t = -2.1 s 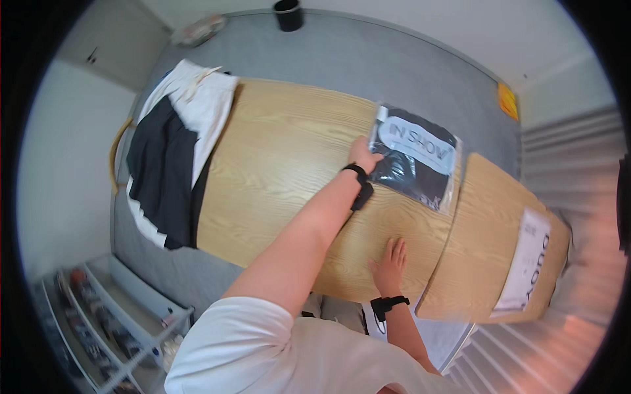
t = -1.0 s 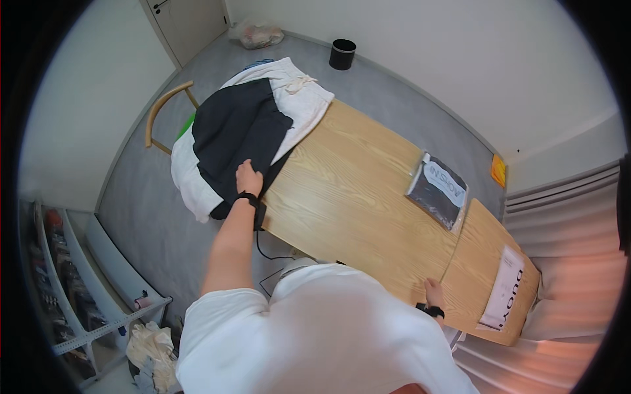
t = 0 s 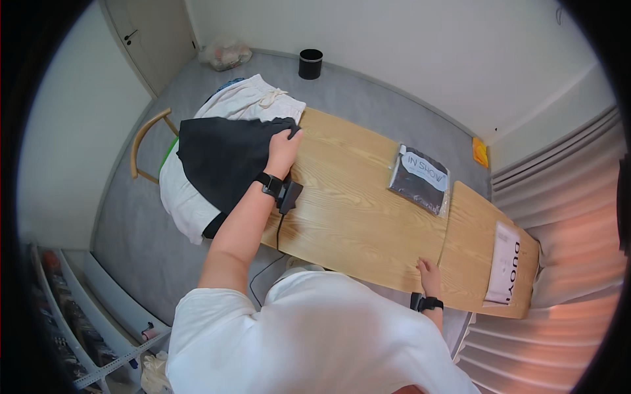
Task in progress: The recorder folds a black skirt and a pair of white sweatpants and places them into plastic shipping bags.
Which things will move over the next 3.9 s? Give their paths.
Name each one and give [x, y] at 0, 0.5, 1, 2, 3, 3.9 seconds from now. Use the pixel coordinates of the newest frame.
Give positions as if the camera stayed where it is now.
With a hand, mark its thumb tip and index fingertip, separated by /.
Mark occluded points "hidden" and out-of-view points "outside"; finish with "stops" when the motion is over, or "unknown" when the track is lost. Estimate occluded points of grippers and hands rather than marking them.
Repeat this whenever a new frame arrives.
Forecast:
black pleated skirt: [229, 158] [381, 200] [370, 228] [439, 228] [354, 203] [348, 207]
left hand: [302, 131]/[294, 135] [334, 120]/[354, 127] [375, 204]/[369, 196] [384, 191]/[385, 161] [314, 144]/[313, 136] [283, 210]/[277, 213]
right hand: [420, 262]/[420, 259] [432, 240]/[433, 235] [414, 230]/[406, 226] [469, 245]/[462, 234] [427, 201]/[430, 193] [418, 242]/[423, 243]

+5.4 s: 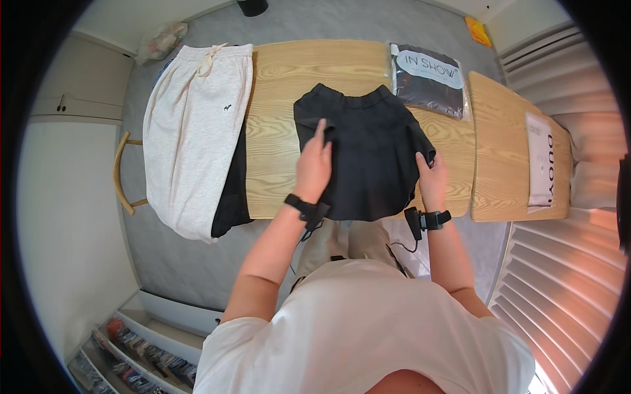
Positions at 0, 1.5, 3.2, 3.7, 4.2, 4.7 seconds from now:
black pleated skirt: [363, 153] [349, 145] [340, 160] [340, 160] [335, 162] [341, 164]
left hand: [330, 144]/[323, 120] [318, 174]/[343, 166] [296, 168]/[302, 173] [315, 169]/[311, 156] [315, 166]/[318, 146] [306, 157]/[300, 150]
right hand: [418, 153]/[421, 151] [371, 159]/[360, 146] [387, 152]/[387, 159] [348, 156]/[347, 138] [353, 156]/[350, 137] [374, 151]/[380, 141]

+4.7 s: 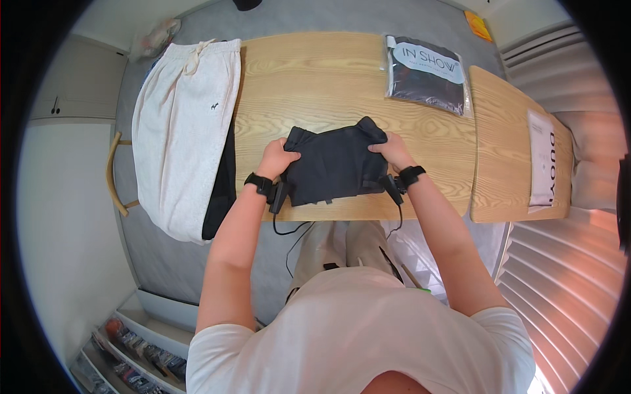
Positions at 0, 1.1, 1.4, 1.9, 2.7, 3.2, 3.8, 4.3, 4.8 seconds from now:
black pleated skirt: [335, 163] [367, 149] [382, 148] [422, 143] [407, 142] [443, 147] stops
clear DUOYI plastic bag: [542, 160] [542, 160] [542, 160] [542, 160] [544, 165] [531, 175] [527, 191] [502, 149] [351, 137]
left hand: [298, 155]/[293, 147] [349, 188]/[358, 161] [349, 184]/[362, 162] [385, 174]/[401, 155] [373, 176]/[371, 162] [423, 166]/[426, 156] [497, 176]/[499, 161] [477, 160]/[492, 137] [303, 175]/[287, 151]
right hand: [370, 148]/[378, 137] [404, 168]/[405, 152] [464, 253]/[462, 247] [499, 225]/[498, 222] [530, 198]/[527, 197] [509, 200]/[504, 195] [513, 220]/[502, 216] [500, 199]/[496, 198] [403, 172]/[400, 176]

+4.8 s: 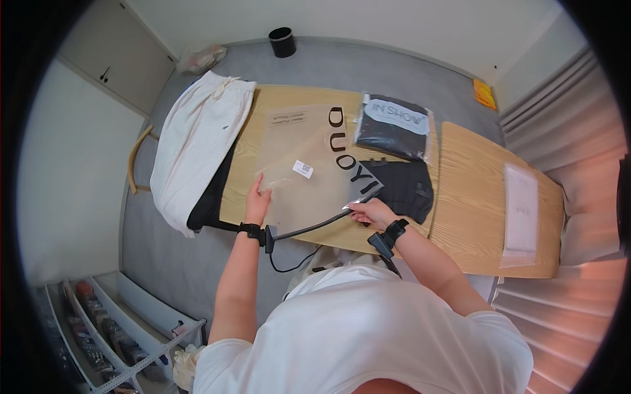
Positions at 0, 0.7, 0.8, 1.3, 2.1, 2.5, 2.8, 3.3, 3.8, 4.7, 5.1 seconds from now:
black pleated skirt: [396, 189] [396, 189] [392, 189] [393, 185] [408, 209] [383, 205] [343, 212] [326, 221] [322, 220] [312, 190] [310, 187]
clear DUOYI plastic bag: [311, 169] [296, 169] [297, 168] [297, 167] [295, 168] [292, 167] [295, 163] stops
left hand: [270, 193]/[263, 173] [274, 226]/[274, 212] [275, 226]/[274, 211] [275, 226]/[277, 209] [286, 229]/[291, 217] [283, 227]/[288, 222] [293, 222]/[303, 208] [295, 222]/[302, 201] [297, 230]/[309, 213] [294, 235]/[302, 220] [289, 234]/[283, 234]
right hand: [350, 204]/[349, 209] [395, 214]/[393, 220] [400, 209]/[398, 215] [404, 193]/[394, 193] [430, 221]/[429, 215] [413, 221]/[411, 211] [376, 228]/[371, 220] [349, 232]/[342, 224] [340, 224]/[335, 224] [332, 187]/[334, 184] [330, 186]/[335, 178]

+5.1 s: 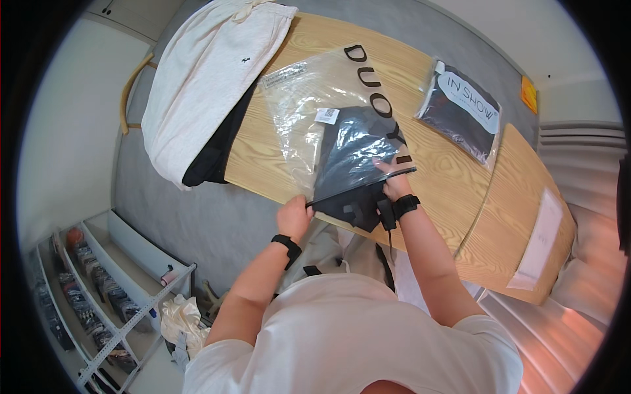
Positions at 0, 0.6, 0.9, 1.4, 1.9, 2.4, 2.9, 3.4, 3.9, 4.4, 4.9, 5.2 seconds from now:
black pleated skirt: [357, 164] [355, 137] [336, 138] [287, 116] [303, 114] [297, 122] [337, 137] [342, 138] [347, 134] [345, 141] stops
clear DUOYI plastic bag: [337, 120] [344, 122] [327, 130] [312, 144] [322, 149] [311, 156] [340, 172] [342, 178] stops
left hand: [311, 207]/[303, 205] [334, 214]/[326, 215] [328, 226]/[323, 224] [321, 248]/[319, 244] [311, 250]/[308, 246] [268, 193]/[264, 189] [292, 170]/[290, 178] [332, 174]/[337, 146] unknown
right hand: [373, 159]/[378, 148] [370, 142]/[376, 138] [349, 158]/[345, 152] [306, 148]/[300, 134] [319, 158]/[316, 136] [376, 172]/[372, 173] [393, 169]/[391, 172] [358, 171]/[353, 149] [357, 170]/[351, 150] [408, 190]/[398, 174] [407, 197]/[388, 186] [405, 193]/[393, 183]

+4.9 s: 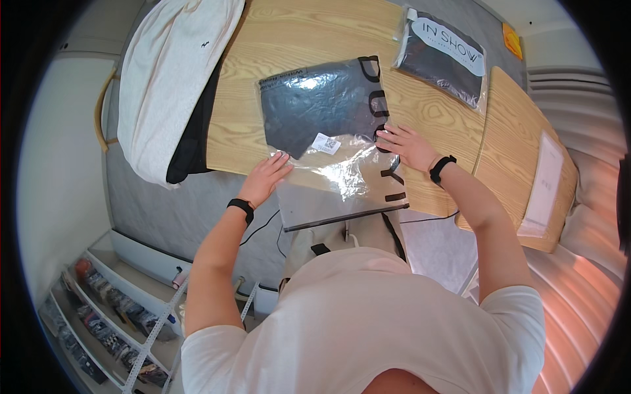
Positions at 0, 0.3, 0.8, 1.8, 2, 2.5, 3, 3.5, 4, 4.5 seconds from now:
black pleated skirt: [320, 102] [322, 105] [324, 114] [325, 117] [320, 119] [316, 115] [317, 108] stops
clear DUOYI plastic bag: [330, 143] [332, 142] [329, 134] [326, 122] [321, 124] [317, 120] [319, 114] stops
left hand: [283, 180]/[291, 165] [285, 173]/[288, 164] [273, 169]/[276, 169] [270, 147]/[276, 161] [268, 149]/[272, 165] [311, 138]/[300, 113] [321, 135]/[312, 105] [322, 137]/[313, 108] [322, 135]/[312, 106] [326, 135]/[320, 107]
right hand: [400, 151]/[378, 143] [397, 148]/[383, 138] [396, 145]/[389, 142] [397, 121]/[397, 124] [362, 131]/[366, 119] [323, 126]/[319, 106] [329, 122]/[323, 103] [329, 124]/[323, 105] [330, 122]/[322, 102] [339, 121]/[334, 99]

